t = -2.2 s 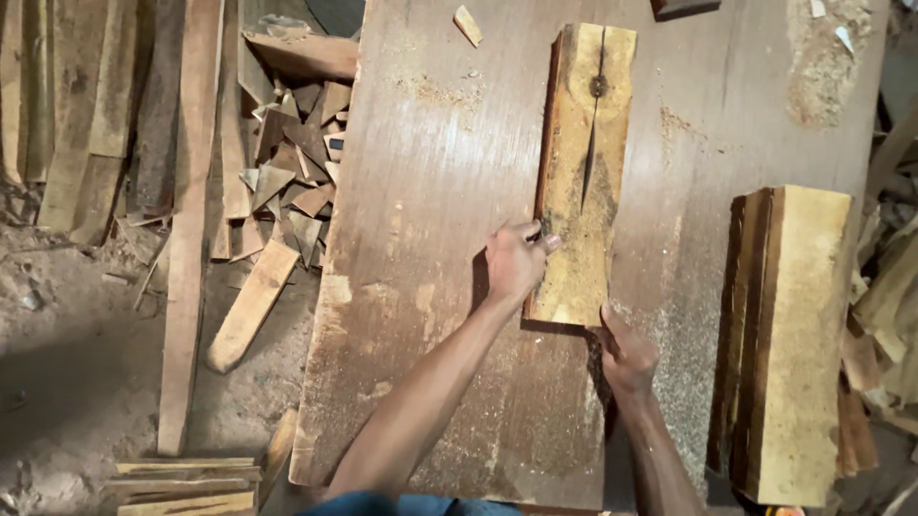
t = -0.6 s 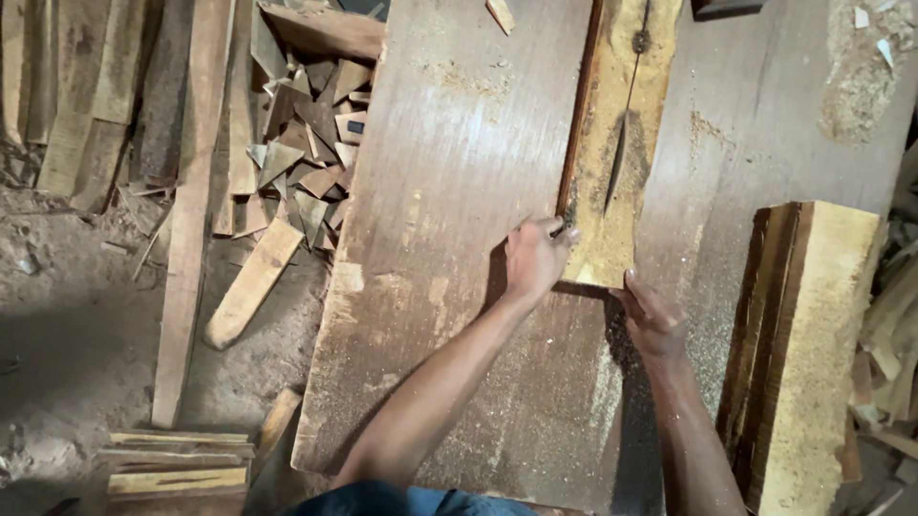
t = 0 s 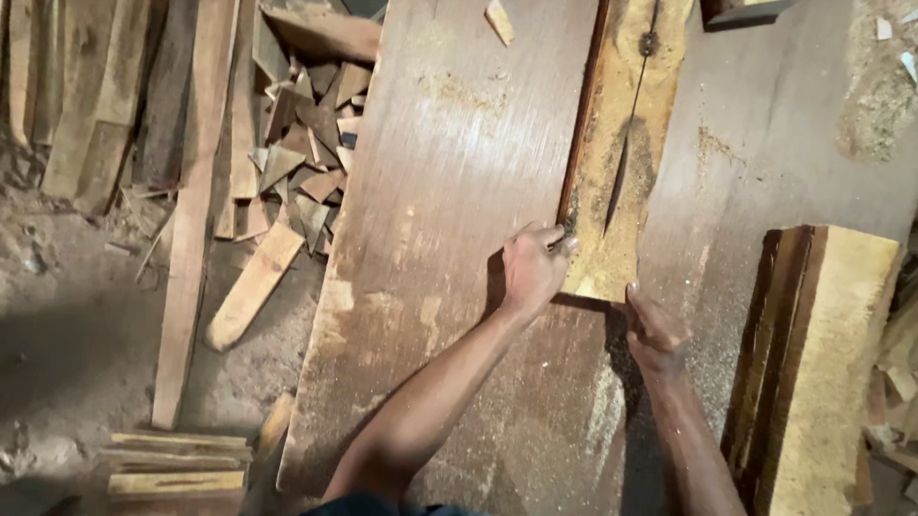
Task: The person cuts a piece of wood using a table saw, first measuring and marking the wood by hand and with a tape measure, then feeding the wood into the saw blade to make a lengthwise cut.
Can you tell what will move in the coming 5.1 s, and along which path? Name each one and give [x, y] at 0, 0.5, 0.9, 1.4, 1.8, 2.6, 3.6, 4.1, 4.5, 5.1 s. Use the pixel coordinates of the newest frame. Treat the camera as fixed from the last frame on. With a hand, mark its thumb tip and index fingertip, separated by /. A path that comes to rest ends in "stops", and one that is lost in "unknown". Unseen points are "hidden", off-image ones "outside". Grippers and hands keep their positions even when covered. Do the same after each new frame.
yellowish wood strip (sawn board half): [605, 139] [608, 131] [610, 125] [609, 119] [607, 117] [620, 82] outside [521, 147] [442, 372] outside
wood strip with dark patches (sawn board half): [647, 145] [650, 137] [653, 131] [649, 124] [647, 122] [667, 87] [706, 12] [686, 236] [634, 485] outside
left hand: [574, 244]/[561, 230] [562, 242]/[566, 227] [541, 274]/[577, 248] [562, 282]/[572, 240] [552, 259]/[574, 233] [550, 236]/[579, 203] [555, 138]/[520, 113] [486, 286]/[454, 258] [422, 500]/[372, 459] outside
right hand: [622, 297]/[625, 285] [624, 287]/[627, 276] [620, 282]/[626, 265] [626, 273]/[628, 259] [635, 266]/[633, 256] [651, 241]/[654, 227] [671, 171]/[715, 137] [640, 353]/[677, 339] outside outside

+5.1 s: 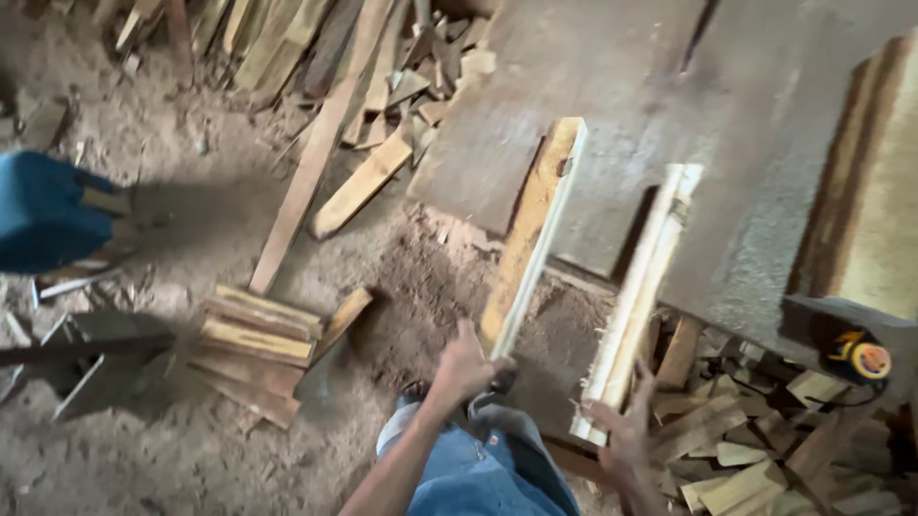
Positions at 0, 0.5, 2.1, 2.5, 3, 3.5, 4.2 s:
yellowish wood strip (sawn board half): [534, 236] [463, 339] [211, 373] stops
wood strip with dark patches (sawn board half): [637, 301] [501, 336] [194, 398] stops
wide yellow board with bark edge: [882, 186] hidden hidden hidden [860, 265] [831, 302] [516, 336]
left hand: [501, 354]/[463, 328] [456, 501]/[449, 450] [234, 447]/[237, 412] [274, 422]/[302, 405] unknown
right hand: [590, 405]/[634, 361] [496, 475]/[491, 447] [267, 418]/[267, 415] [412, 405]/[422, 399] [795, 430]/[859, 428] [774, 405]/[877, 382] [535, 466]/[571, 397]

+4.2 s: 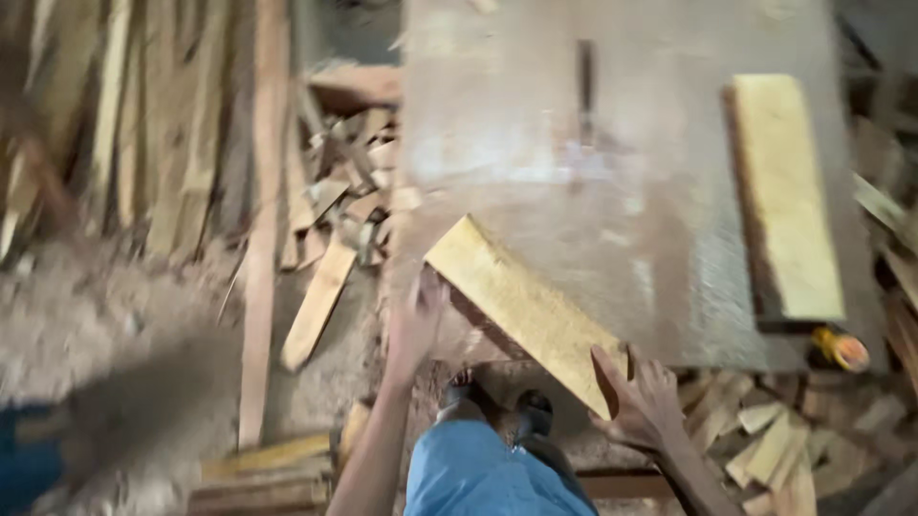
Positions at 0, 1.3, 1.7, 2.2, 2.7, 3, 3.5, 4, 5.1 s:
wide yellow board with bark edge: [528, 315] [531, 299] [549, 322] [507, 328] [513, 324] [551, 330] stops
yellow and black tape measure: [841, 350] [841, 350] [841, 350] [778, 378] [650, 360] [610, 417] [628, 393] [578, 401] [478, 419]
left hand: [440, 298]/[435, 285] [455, 222]/[461, 225] [470, 222]/[474, 220] [431, 238]/[416, 212] [387, 331]/[373, 331] [462, 388]/[448, 374] [473, 418]/[471, 419] [558, 407]/[550, 405] [479, 435]/[454, 441]
right hand: [593, 419]/[598, 345] [560, 412]/[590, 351] [641, 455]/[667, 401] [729, 385]/[749, 367] [640, 365]/[645, 355] [593, 420]/[588, 396] [599, 400]/[603, 392] [559, 421]/[543, 350] [584, 452]/[554, 415]

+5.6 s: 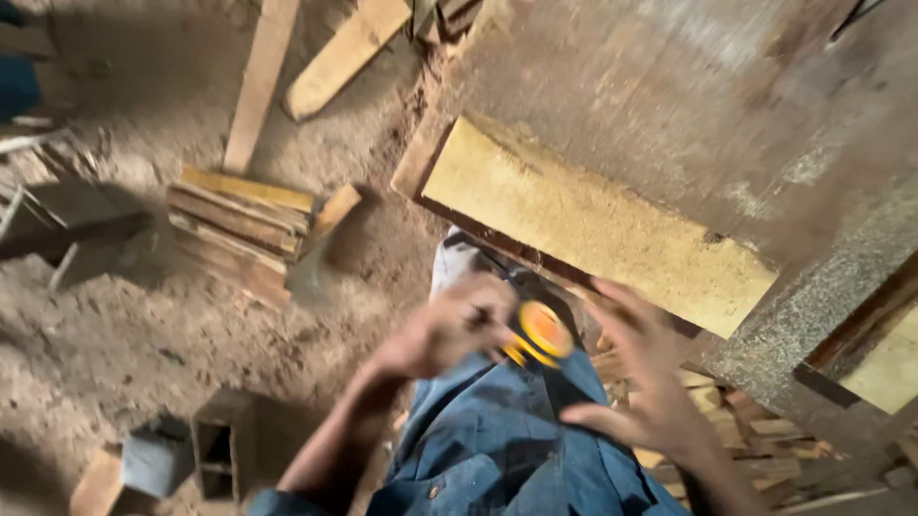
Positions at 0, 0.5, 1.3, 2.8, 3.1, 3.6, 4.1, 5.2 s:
wide yellow board with bark edge: [595, 226] [595, 226] [595, 226] [595, 226] [595, 226] [595, 226] [602, 241] [640, 77]
yellow and black tape measure: [538, 334] [641, 328] [878, 358] [859, 373] [901, 428] outside outside outside
left hand: [514, 337]/[493, 328] [561, 291]/[556, 294] [448, 152]/[441, 153] [456, 160]/[447, 159] [569, 263]/[564, 241] [467, 207]/[441, 153] [411, 181]/[406, 171] [430, 65]/[415, 38]
right hand: [576, 416]/[598, 319] [623, 326]/[625, 306] [817, 329]/[830, 332] [811, 341]/[819, 342] [803, 392]/[870, 359] [877, 354]/outside [785, 347]/[814, 326] [648, 198]/[670, 164]

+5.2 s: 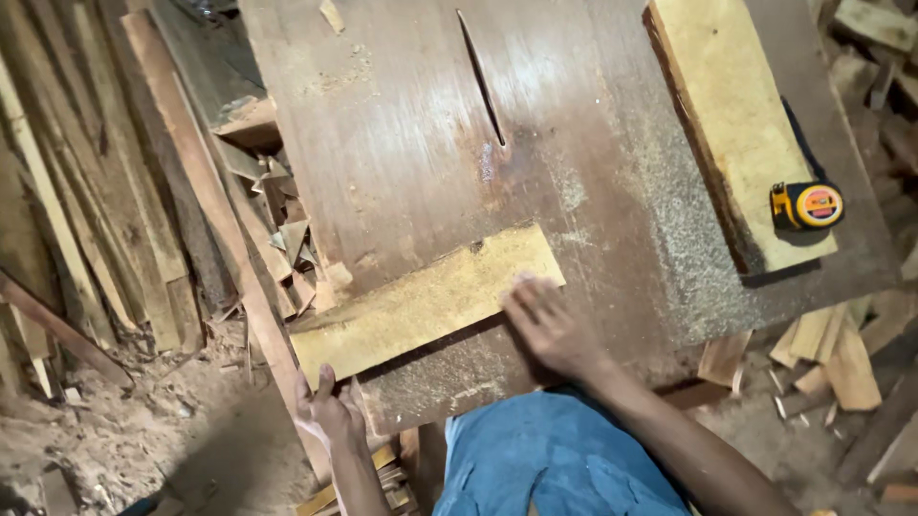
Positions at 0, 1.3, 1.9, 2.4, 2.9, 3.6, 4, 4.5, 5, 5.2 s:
wide yellow board with bark edge: [427, 304] [397, 276] [397, 274] [397, 265] [395, 259] [391, 250] [390, 244] [391, 240] [385, 233] [383, 226]
left hand: [326, 369]/[304, 360] [289, 323]/[271, 309] [287, 315]/[268, 302] [283, 309]/[266, 297] [281, 303]/[264, 291] [278, 294]/[260, 282] [278, 293]/[252, 285] [276, 283]/[257, 274] [270, 280]/[246, 271] [268, 271]/[247, 262]
right hand: [524, 316]/[512, 288] [485, 275]/[471, 254] [488, 270]/[470, 250] [490, 265]/[469, 243] [493, 259]/[466, 234] [490, 244]/[463, 224] [473, 247]/[454, 226] [476, 240]/[452, 222] [478, 233]/[448, 213] [481, 226]/[446, 206]

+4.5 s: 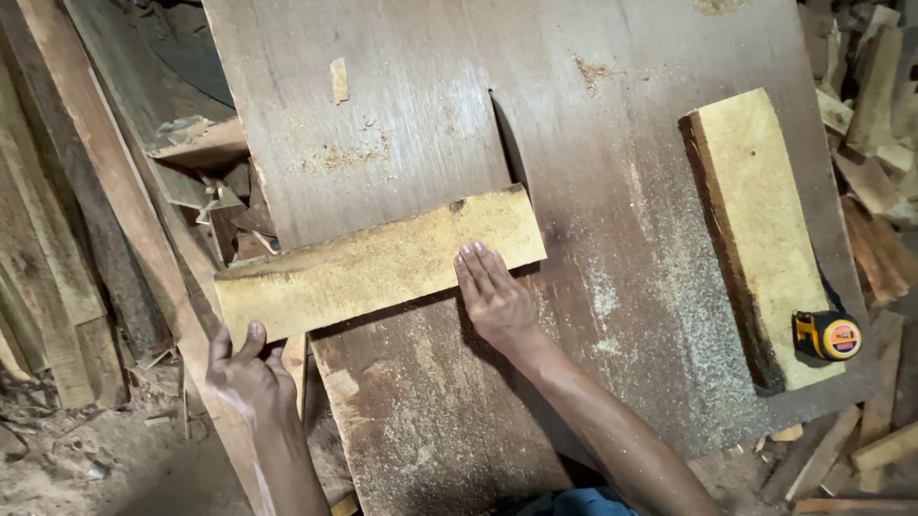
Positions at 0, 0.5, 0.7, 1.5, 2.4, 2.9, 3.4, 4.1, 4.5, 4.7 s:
wide yellow board with bark edge: [382, 267] [373, 259] [371, 251] [377, 226] [531, 415] [542, 418] [605, 402] [608, 407] [605, 395] [605, 386]
left hand: [259, 326]/[235, 315] [252, 323]/[221, 311] [250, 313]/[223, 301] [256, 284]/[242, 273] [388, 380]/[374, 363] [398, 382]/[392, 376] [526, 334]/[519, 323] [530, 349]/[507, 341] [534, 312]/[525, 302] [542, 296]/[534, 290]
right hand: [484, 278]/[460, 258] [487, 270]/[455, 248] [489, 263]/[454, 240] [446, 253]/[417, 192] [589, 492]/[593, 423] [587, 483]/[593, 419] [627, 493]/[666, 436] [699, 487]/[687, 470] [668, 497]/[668, 480] [666, 497]/[667, 482]

